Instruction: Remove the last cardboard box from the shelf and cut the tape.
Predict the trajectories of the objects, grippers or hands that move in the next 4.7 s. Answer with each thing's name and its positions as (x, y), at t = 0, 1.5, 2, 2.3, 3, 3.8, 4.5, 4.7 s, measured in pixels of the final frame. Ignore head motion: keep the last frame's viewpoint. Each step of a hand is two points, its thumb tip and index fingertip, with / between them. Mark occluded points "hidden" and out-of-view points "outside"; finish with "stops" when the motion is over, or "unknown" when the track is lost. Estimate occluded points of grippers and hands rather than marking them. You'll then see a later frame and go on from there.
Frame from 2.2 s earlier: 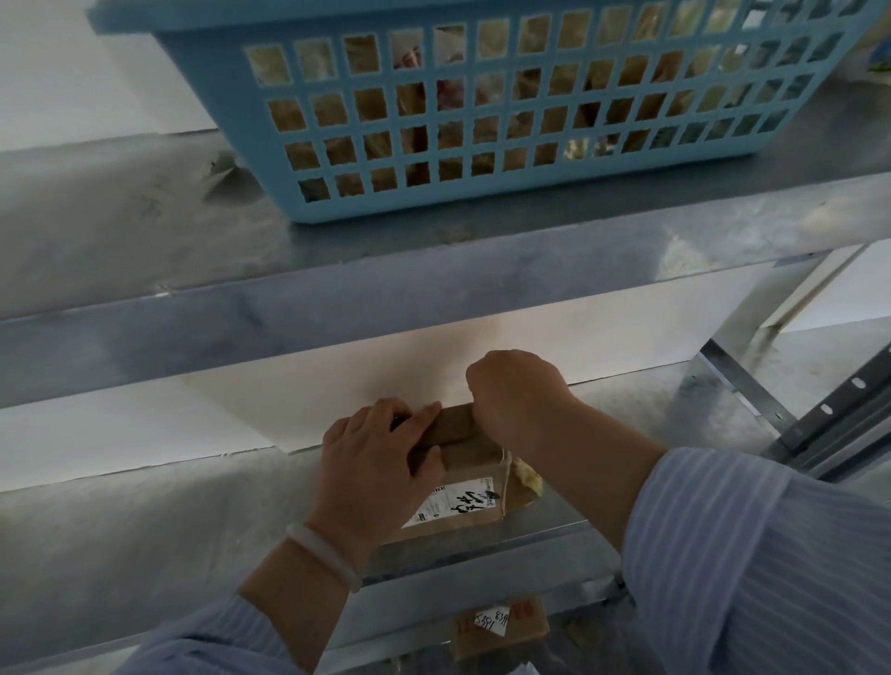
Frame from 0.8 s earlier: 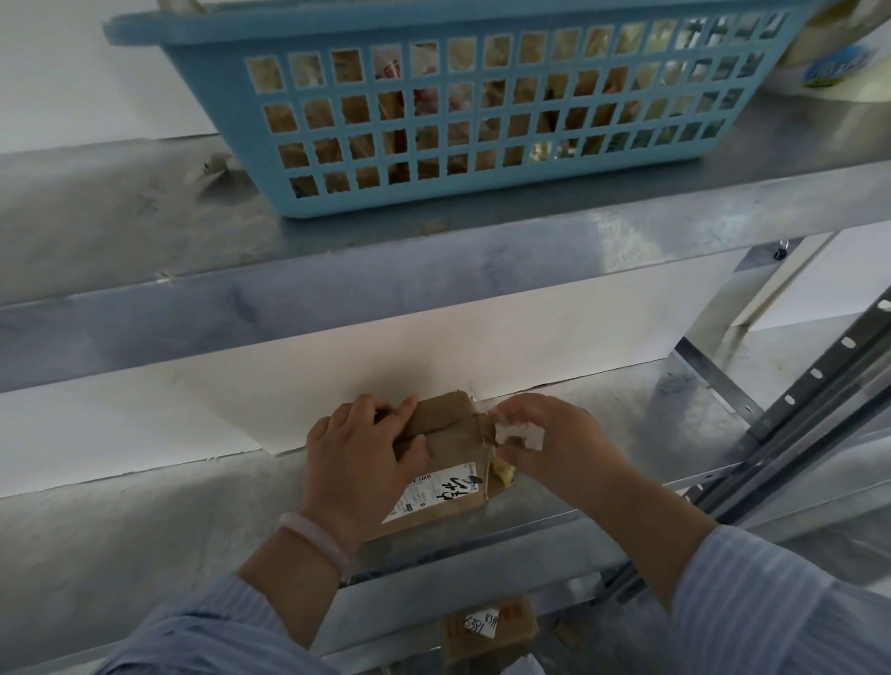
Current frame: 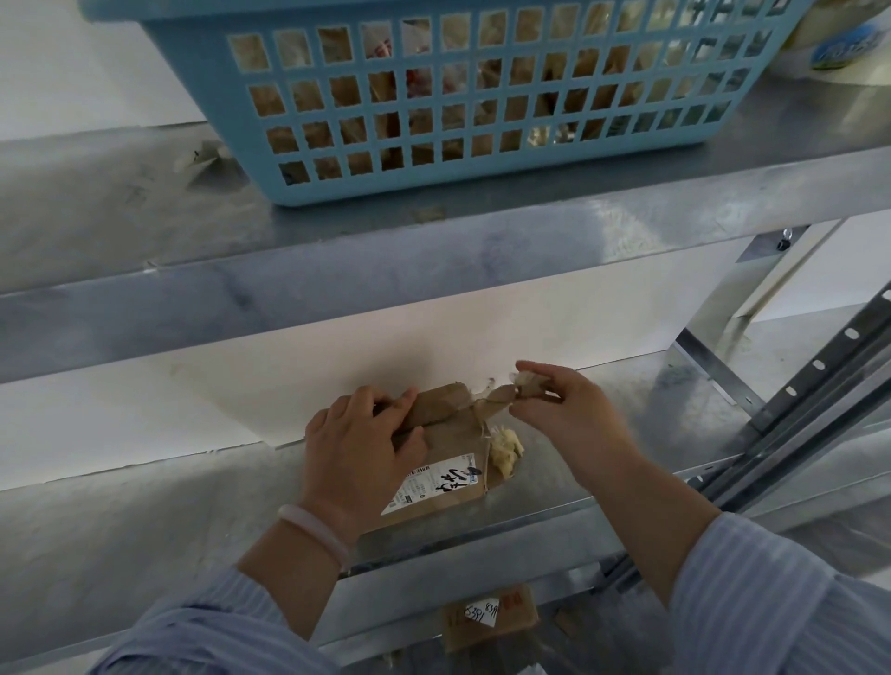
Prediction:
crumpled tape with brown cardboard scraps: (510, 391) (513, 444) (498, 421) (500, 429) (512, 440) (493, 444) (566, 415) (544, 428)
right hand: (512, 404)/(514, 365) (511, 439)/(514, 443) (498, 436)/(496, 412) (499, 437)/(502, 437) (508, 453)/(508, 429) (483, 454)/(486, 452) (580, 413)/(561, 399) (579, 395)/(587, 381)

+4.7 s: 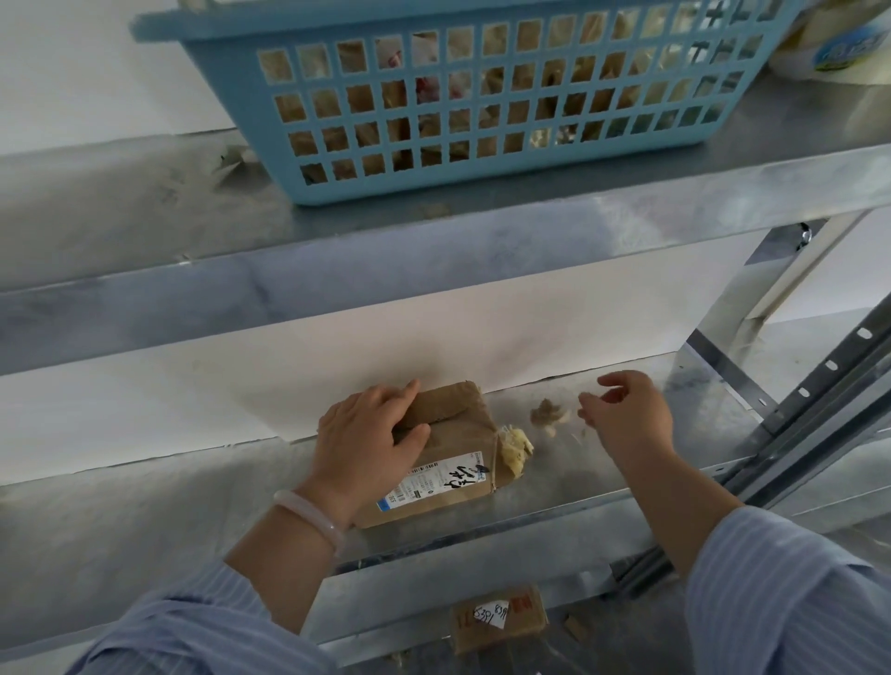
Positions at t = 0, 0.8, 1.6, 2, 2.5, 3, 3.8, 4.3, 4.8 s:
small brown cardboard box: (426, 455) (346, 474) (315, 472) (310, 471) (272, 508) (281, 561) (284, 537) (286, 531) (295, 509)
left hand: (426, 418)/(417, 375) (296, 472)/(278, 462) (271, 498)/(268, 414) (291, 468)/(241, 393) (169, 569)/(205, 494) (222, 596)/(251, 518) (272, 548)/(277, 478) (276, 528)/(274, 463) (282, 524)/(273, 465)
right hand: (588, 394)/(596, 381) (398, 446)/(406, 425) (356, 469)/(365, 415) (367, 451)/(384, 413) (391, 486)/(372, 470) (353, 554)/(364, 476) (290, 520)/(338, 459) (293, 512)/(335, 444) (294, 503)/(341, 444)

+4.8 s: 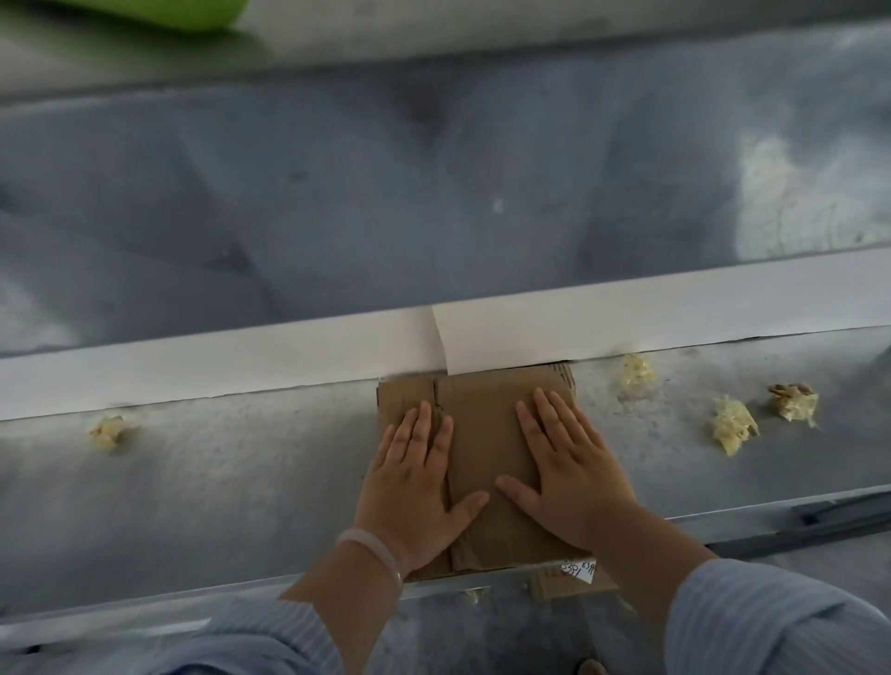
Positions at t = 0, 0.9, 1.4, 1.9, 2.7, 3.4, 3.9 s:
small brown cardboard box: (487, 469) (493, 476) (500, 549) outside outside outside outside
left hand: (486, 486)/(446, 415) (478, 520)/(444, 429) (465, 595)/(395, 526) outside outside outside outside
right hand: (497, 465)/(522, 397) (518, 486)/(549, 403) (561, 570)/(574, 473) outside/(322, 554) outside outside outside

